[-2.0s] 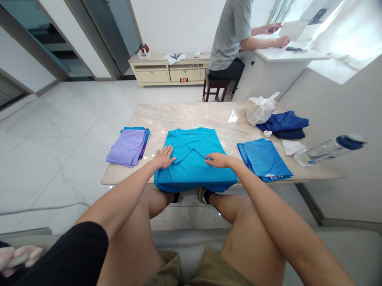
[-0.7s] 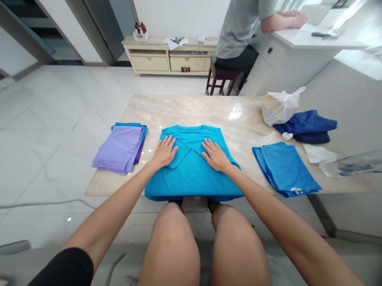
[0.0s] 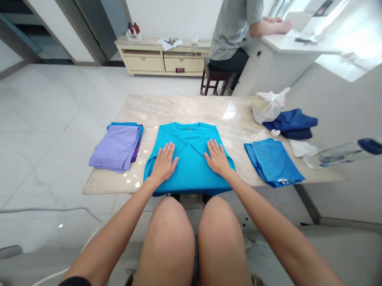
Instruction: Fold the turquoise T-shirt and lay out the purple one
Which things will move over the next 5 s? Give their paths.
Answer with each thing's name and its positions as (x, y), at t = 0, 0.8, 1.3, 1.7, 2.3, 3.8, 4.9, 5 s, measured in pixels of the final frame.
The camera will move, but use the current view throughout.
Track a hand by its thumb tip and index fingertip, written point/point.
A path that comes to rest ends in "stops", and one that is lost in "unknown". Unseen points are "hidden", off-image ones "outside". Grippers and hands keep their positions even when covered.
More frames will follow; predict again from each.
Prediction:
left hand: (175, 154)/(172, 141) (158, 163)/(160, 152) (159, 163)/(160, 153) (159, 164)/(161, 153) (163, 158)/(165, 157) outside (154, 190)/(149, 188) unknown
right hand: (206, 150)/(208, 139) (193, 149)/(195, 148) (192, 145)/(194, 145) (199, 142)/(199, 140) (208, 148)/(211, 139) outside outside/(246, 282) outside/(244, 280)

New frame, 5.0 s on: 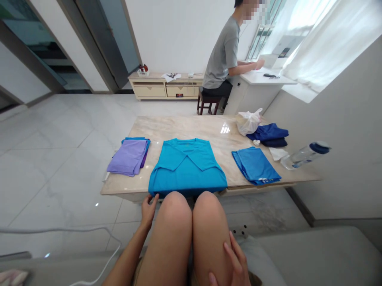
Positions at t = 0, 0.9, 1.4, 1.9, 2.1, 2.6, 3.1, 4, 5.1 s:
turquoise T-shirt with white print: (187, 166) (185, 169) (186, 167) (185, 167) (185, 168) (185, 170) (186, 174) (186, 171) (183, 149)
right hand: (214, 266)/(225, 245) (215, 276)/(228, 248) (215, 277)/(228, 249) (208, 176)/(205, 169) (195, 169)/(194, 160) (197, 179)/(194, 170) (205, 157)/(204, 148) (206, 154)/(206, 150) (212, 158)/(211, 159)

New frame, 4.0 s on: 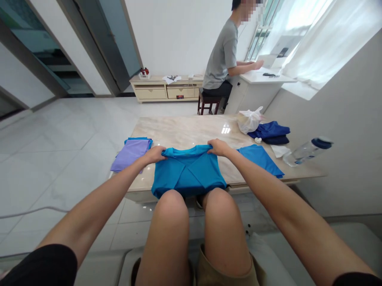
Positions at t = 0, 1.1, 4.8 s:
turquoise T-shirt with white print: (188, 170) (185, 147) (188, 168)
left hand: (167, 159)/(167, 157) (159, 159)/(164, 160) (188, 171)/(187, 172)
right hand: (208, 152)/(208, 148) (214, 156)/(213, 157) (197, 145)/(197, 141)

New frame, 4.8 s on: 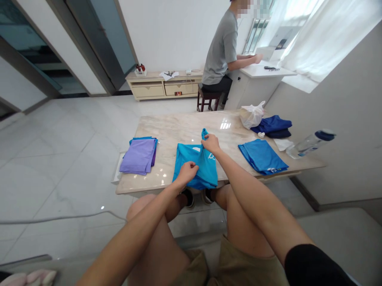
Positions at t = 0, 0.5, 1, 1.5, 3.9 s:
turquoise T-shirt with white print: (196, 164) (194, 166) (192, 165) (189, 167) (184, 168)
left hand: (198, 168)/(196, 169) (184, 168)/(180, 174) (177, 170)/(174, 174) (180, 162)/(175, 164) (178, 162)/(171, 164)
right hand: (203, 142)/(203, 138) (188, 144)/(188, 145) (209, 147)/(208, 149) (206, 153)/(206, 152) (191, 167)/(198, 165)

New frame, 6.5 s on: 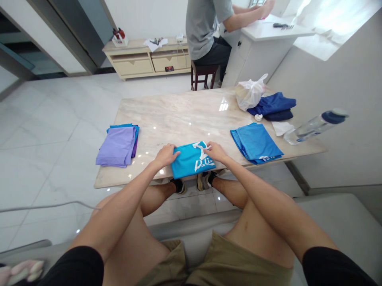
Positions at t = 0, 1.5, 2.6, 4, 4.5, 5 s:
turquoise T-shirt with white print: (193, 159) (192, 155) (315, 166) (259, 144) stops
left hand: (179, 151)/(176, 148) (181, 144)/(180, 143) (180, 145)/(179, 142) (195, 200)/(195, 190) (177, 194)/(175, 189) (171, 202)/(169, 192)

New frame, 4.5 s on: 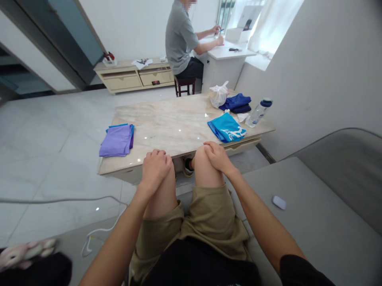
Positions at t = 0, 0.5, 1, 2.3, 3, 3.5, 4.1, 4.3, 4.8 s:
left hand: (166, 156)/(165, 157) (162, 159)/(161, 158) (152, 161)/(152, 158) (161, 159)/(161, 157) (156, 154)/(160, 156) (156, 157)/(160, 157) stops
right hand: (206, 147)/(201, 145) (204, 148)/(200, 145) (224, 150)/(220, 144) (189, 182)/(197, 164) (197, 179)/(204, 165) (189, 182)/(196, 165) (192, 181)/(199, 165) (194, 180)/(201, 165) (174, 152)/(177, 150)

